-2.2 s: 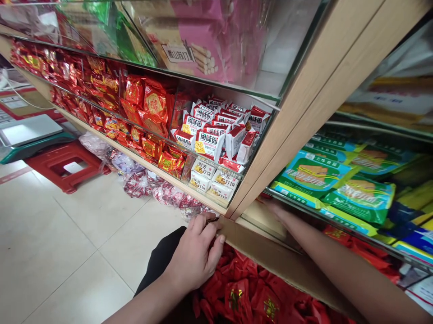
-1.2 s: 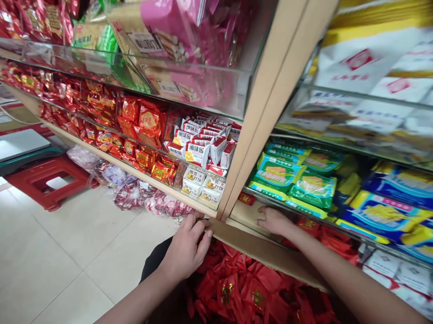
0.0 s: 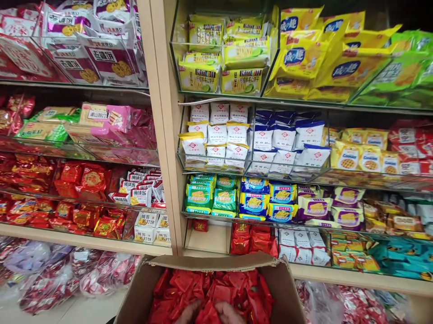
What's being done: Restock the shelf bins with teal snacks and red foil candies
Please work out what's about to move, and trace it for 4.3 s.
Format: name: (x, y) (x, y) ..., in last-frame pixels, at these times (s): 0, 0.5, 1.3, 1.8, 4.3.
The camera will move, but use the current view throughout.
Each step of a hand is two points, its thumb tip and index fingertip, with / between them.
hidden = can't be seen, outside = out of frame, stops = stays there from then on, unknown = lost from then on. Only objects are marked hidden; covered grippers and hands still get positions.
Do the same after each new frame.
red foil candy packet: hidden (220, 308) (223, 283) (223, 297) (200, 230)

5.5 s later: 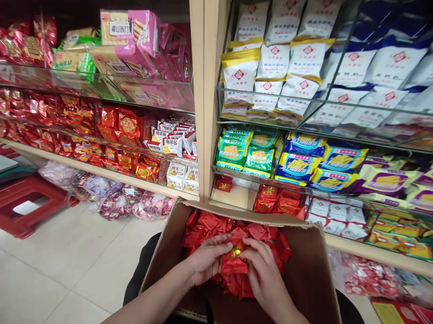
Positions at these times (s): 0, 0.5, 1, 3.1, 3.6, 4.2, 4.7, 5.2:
red foil candy packet: (235, 255) (240, 246) (236, 199) (223, 191) stops
left hand: (233, 246)/(234, 238) (237, 247)/(236, 241) (187, 199)/(188, 192) (187, 201)/(190, 205) (187, 201)/(190, 205) (186, 208)/(187, 197) (235, 238)/(238, 246) (233, 243)/(237, 254)
right hand: (252, 266)/(241, 258) (246, 258)/(244, 247) (242, 201)/(240, 197) (222, 190)/(224, 191) (230, 213)/(226, 208) (236, 260)/(229, 249) (245, 252)/(244, 247) (241, 263)/(238, 246)

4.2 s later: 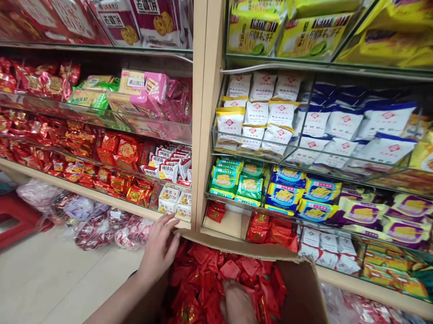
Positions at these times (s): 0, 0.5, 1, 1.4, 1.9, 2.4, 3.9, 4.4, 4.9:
red foil candy packet: hidden (231, 296) (230, 297) (232, 233) (211, 216) (212, 217) (216, 216) stops
left hand: (179, 238)/(182, 226) (229, 274)/(232, 284) (227, 281)/(230, 295) (186, 230)/(190, 220) (184, 231)/(185, 236) (185, 231)/(187, 234) (185, 233)/(185, 238) unknown
right hand: (231, 302)/(224, 287) (240, 291)/(238, 285) (235, 306)/(233, 284) (235, 234)/(233, 226) (217, 215)/(215, 217) (214, 221)/(215, 211) (251, 308)/(239, 288) unknown

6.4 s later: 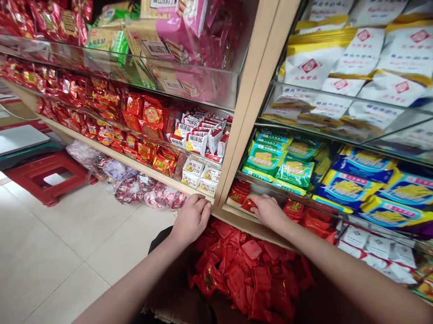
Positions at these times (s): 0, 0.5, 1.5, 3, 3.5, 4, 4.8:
red foil candy packet: (249, 204) (236, 201) (240, 198) (240, 198) (240, 198) (240, 198) hidden
red foil candy packet: hidden hidden hidden (275, 271) (275, 269) (282, 267) (236, 198)
left hand: (209, 204)/(212, 205) (207, 205)/(208, 209) (207, 204)/(208, 206) (260, 247)/(270, 245) (271, 265)/(271, 253) (262, 263)/(257, 249) (209, 202)/(209, 207)
right hand: (254, 208)/(247, 199) (237, 200)/(234, 195) unknown

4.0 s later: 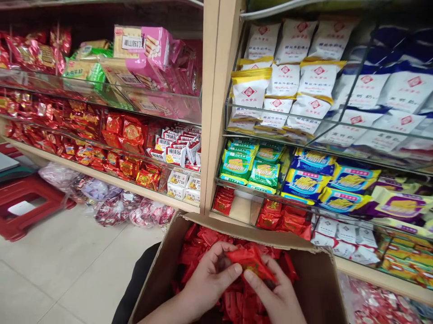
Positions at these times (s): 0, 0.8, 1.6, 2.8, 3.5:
red foil candy packet: (250, 262) (221, 205) (217, 207) (224, 207) (224, 207)
red foil candy packet: hidden hidden hidden (247, 275) (249, 262)
left hand: (237, 263)/(235, 251) (192, 212)/(192, 218) (192, 213)/(192, 219) (191, 212)/(192, 216) (251, 266)/(251, 254)
right hand: (251, 270)/(249, 255) (223, 211)/(224, 208) (222, 210)/(221, 207) (236, 292)/(225, 292) (270, 257)/(266, 259)

